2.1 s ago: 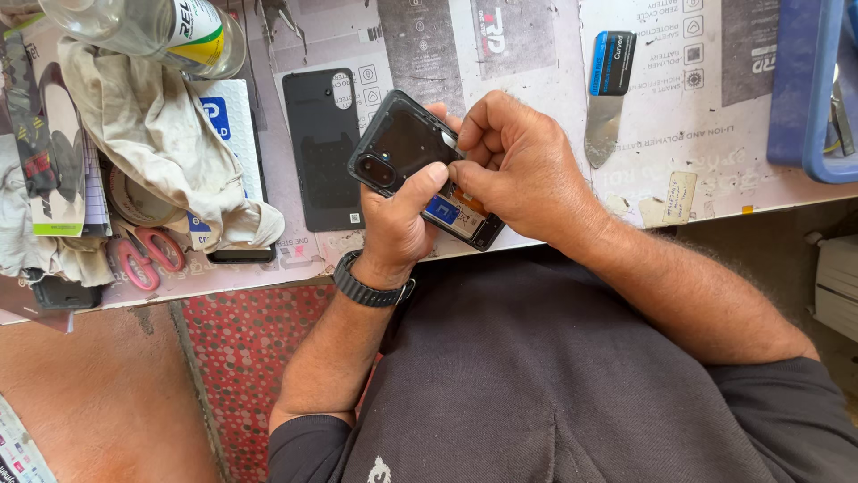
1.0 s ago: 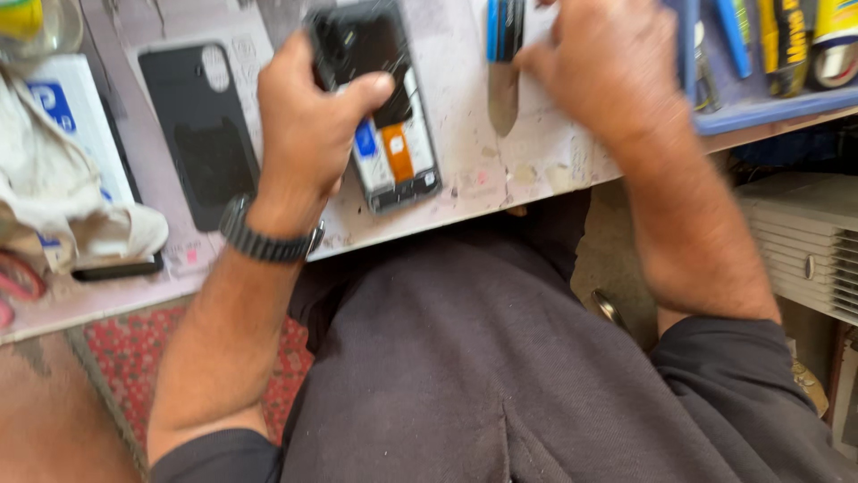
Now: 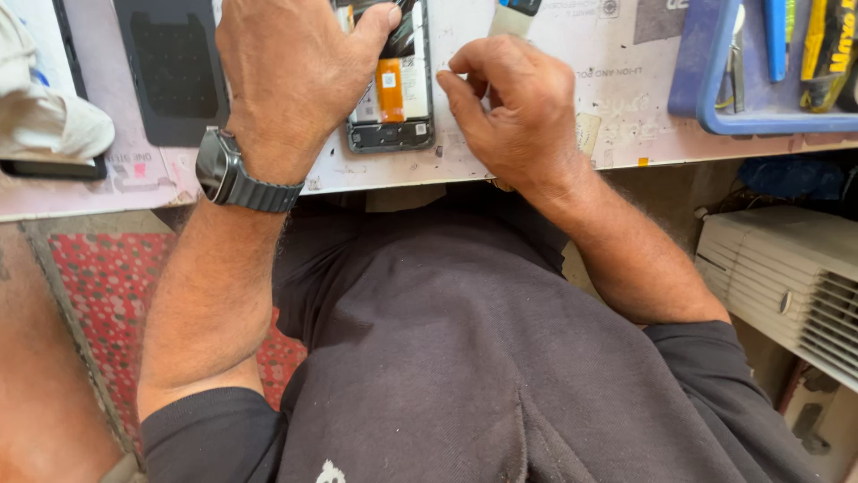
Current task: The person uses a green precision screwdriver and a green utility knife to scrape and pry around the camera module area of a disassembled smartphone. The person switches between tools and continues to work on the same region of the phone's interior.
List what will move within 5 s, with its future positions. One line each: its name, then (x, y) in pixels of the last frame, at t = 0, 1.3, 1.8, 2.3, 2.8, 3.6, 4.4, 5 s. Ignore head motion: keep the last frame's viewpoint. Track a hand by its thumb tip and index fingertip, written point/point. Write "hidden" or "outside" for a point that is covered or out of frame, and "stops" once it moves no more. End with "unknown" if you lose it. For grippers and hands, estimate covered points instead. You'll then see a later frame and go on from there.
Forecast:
opened black smartphone: (386, 51) outside stops
left hand: (387, 8)/(336, 2) (323, 60)/(319, 42) (333, 45)/(332, 36) (356, 15)/(356, 14) (401, 70)/(382, 39) (450, 98)/(432, 18) outside outside
right hand: (442, 70)/(458, 71) outside outside outside outside outside outside outside

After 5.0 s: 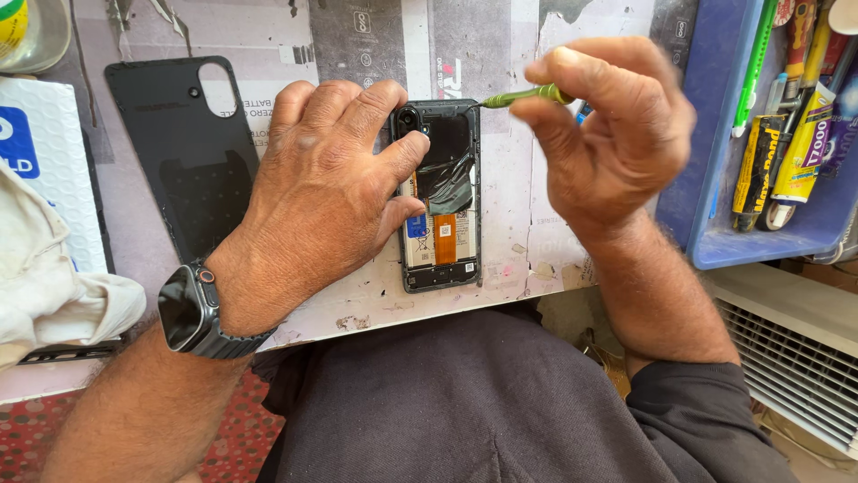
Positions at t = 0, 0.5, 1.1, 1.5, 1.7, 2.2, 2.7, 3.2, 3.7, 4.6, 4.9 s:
green precision screwdriver: (528, 97) (512, 89) (506, 95) (509, 92) (507, 95) (515, 93) (510, 101) (515, 95) (513, 97) (517, 97) (502, 106)
left hand: (415, 208)/(419, 143) (418, 206)/(420, 141) (417, 205)/(420, 137) (417, 207)/(419, 138) (415, 207)/(417, 138) (414, 205)/(405, 120) stops
right hand: (516, 109)/(561, 65) (502, 105)/(536, 60) (512, 101)/(522, 79) (522, 93)/(528, 72) (512, 99)/(523, 73) (524, 112)/(545, 87) (515, 102)/(534, 87) (522, 98)/(530, 69) (512, 103)/(532, 75) (515, 106)/(535, 66) (501, 117)/(516, 93)

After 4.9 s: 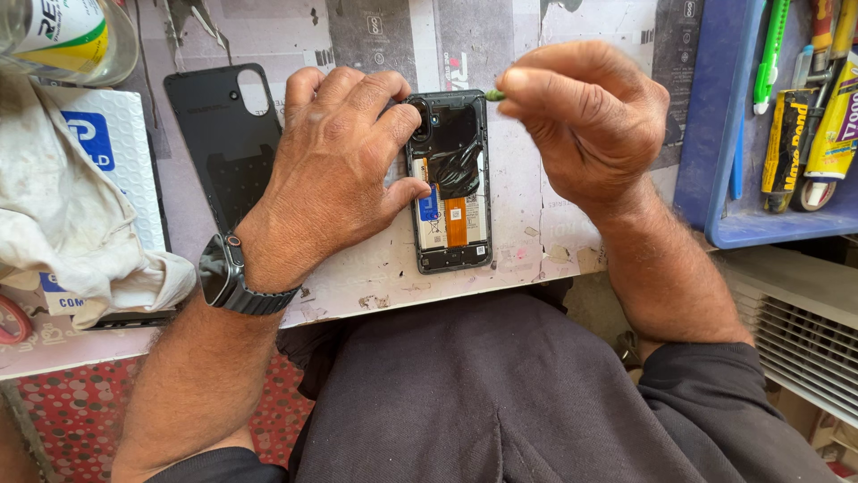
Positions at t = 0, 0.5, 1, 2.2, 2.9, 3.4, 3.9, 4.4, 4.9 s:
green precision screwdriver: (497, 95) (523, 82) (511, 88) (502, 76) (495, 84) stops
left hand: (426, 195)/(416, 117) (442, 167)/(427, 121) (429, 151)/(418, 113) stops
right hand: (499, 106)/(508, 81) (530, 83)/(550, 44) (516, 89)/(546, 50) (493, 52)/(528, 19) (482, 62)/(519, 27) (486, 77)/(494, 35) (485, 87)/(504, 44) (492, 81)/(503, 42) (496, 78)/(505, 46)

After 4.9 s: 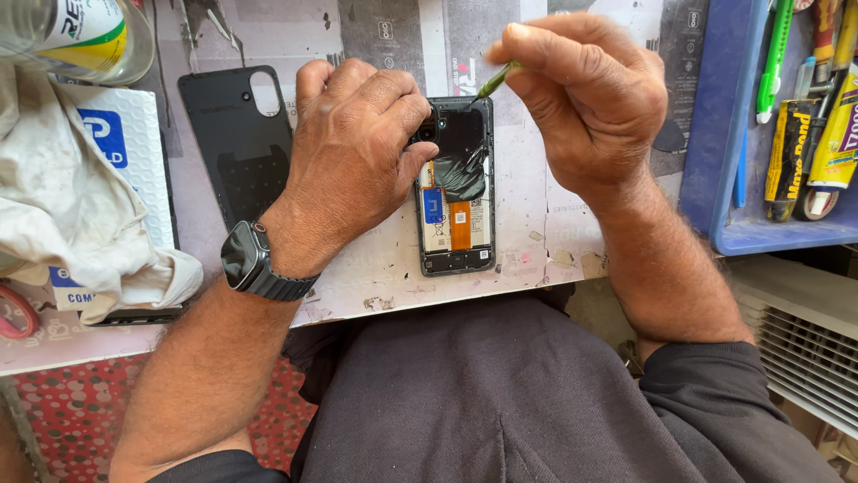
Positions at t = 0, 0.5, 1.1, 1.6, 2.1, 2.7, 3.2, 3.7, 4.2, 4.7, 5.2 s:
green precision screwdriver: (496, 81) (498, 90) (496, 93) (504, 86) (501, 90) (503, 93) (503, 88) (509, 81) (487, 89) (464, 98) (456, 101)
right hand: (502, 73)/(512, 41) (502, 85)/(520, 58) (501, 95)/(513, 74) (505, 88)/(515, 58) (508, 90)/(518, 55) (493, 103)/(513, 65) (507, 88)/(523, 43) (525, 82)/(547, 42) (498, 87)/(523, 51) (471, 100)/(489, 72) (466, 95)/(473, 77)

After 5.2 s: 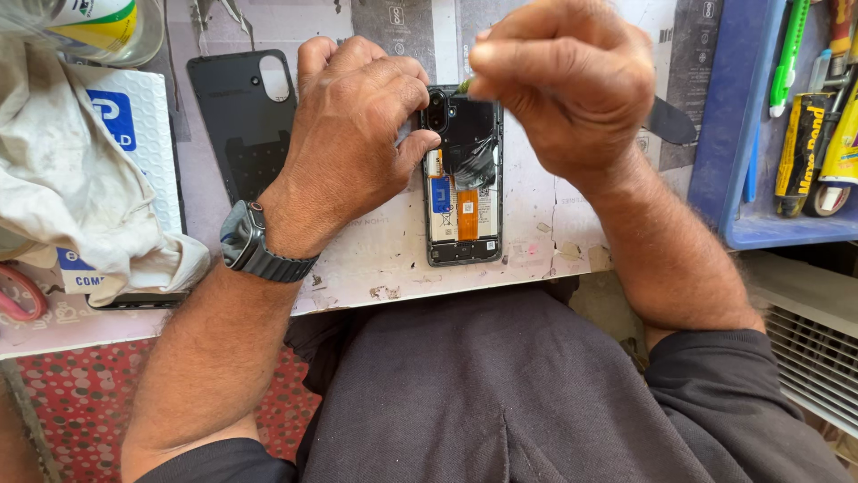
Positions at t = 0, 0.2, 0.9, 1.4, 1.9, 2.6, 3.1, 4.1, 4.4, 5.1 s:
green precision screwdriver: (466, 85) (473, 71) (474, 74) (484, 71) (475, 78) (479, 85) (481, 79) (480, 86) (485, 83) (489, 83)
right hand: (477, 78)/(484, 59) (479, 63)/(487, 38) (484, 78)/(494, 41) (487, 60)/(497, 22) (481, 71)/(485, 34) (482, 77)/(480, 45) (490, 76)/(487, 46) (488, 82)/(494, 56) (485, 95)/(490, 67) (496, 86)/(501, 46)

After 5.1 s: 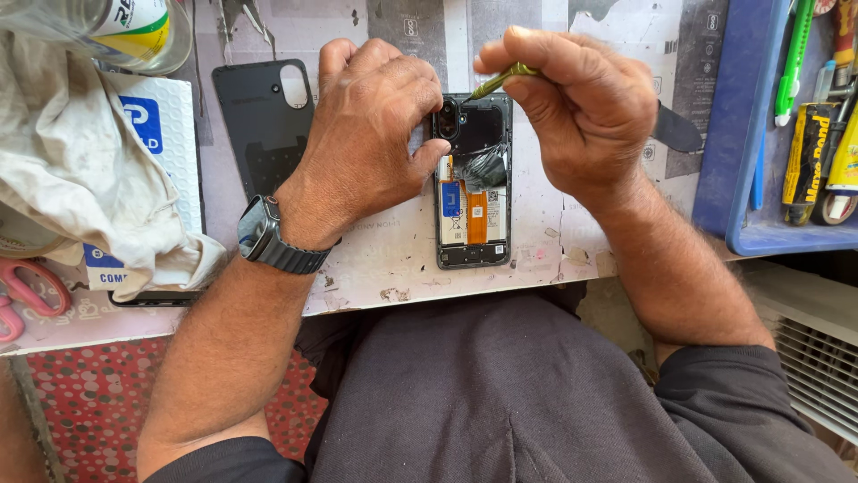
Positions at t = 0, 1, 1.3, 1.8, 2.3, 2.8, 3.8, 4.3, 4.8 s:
green precision screwdriver: (495, 82) (512, 97) (499, 128) (497, 125) (467, 146) (476, 132) (477, 133) (475, 139) (475, 145)
left hand: (442, 143)/(436, 110) (445, 115)/(432, 115) (440, 121)/(420, 132) (447, 134)/(428, 132) (445, 134)/(423, 137) (440, 130)/(413, 126) (440, 132)/(423, 126) (444, 134)/(416, 141) (441, 133)/(423, 137)
right hand: (501, 86)/(506, 46) (533, 93)/(556, 41) (510, 131)/(536, 88) (505, 128)/(530, 85) (464, 152)/(471, 126) (486, 144)/(491, 124) (482, 154)/(499, 126) (488, 142)/(489, 117) (486, 155)/(488, 131)

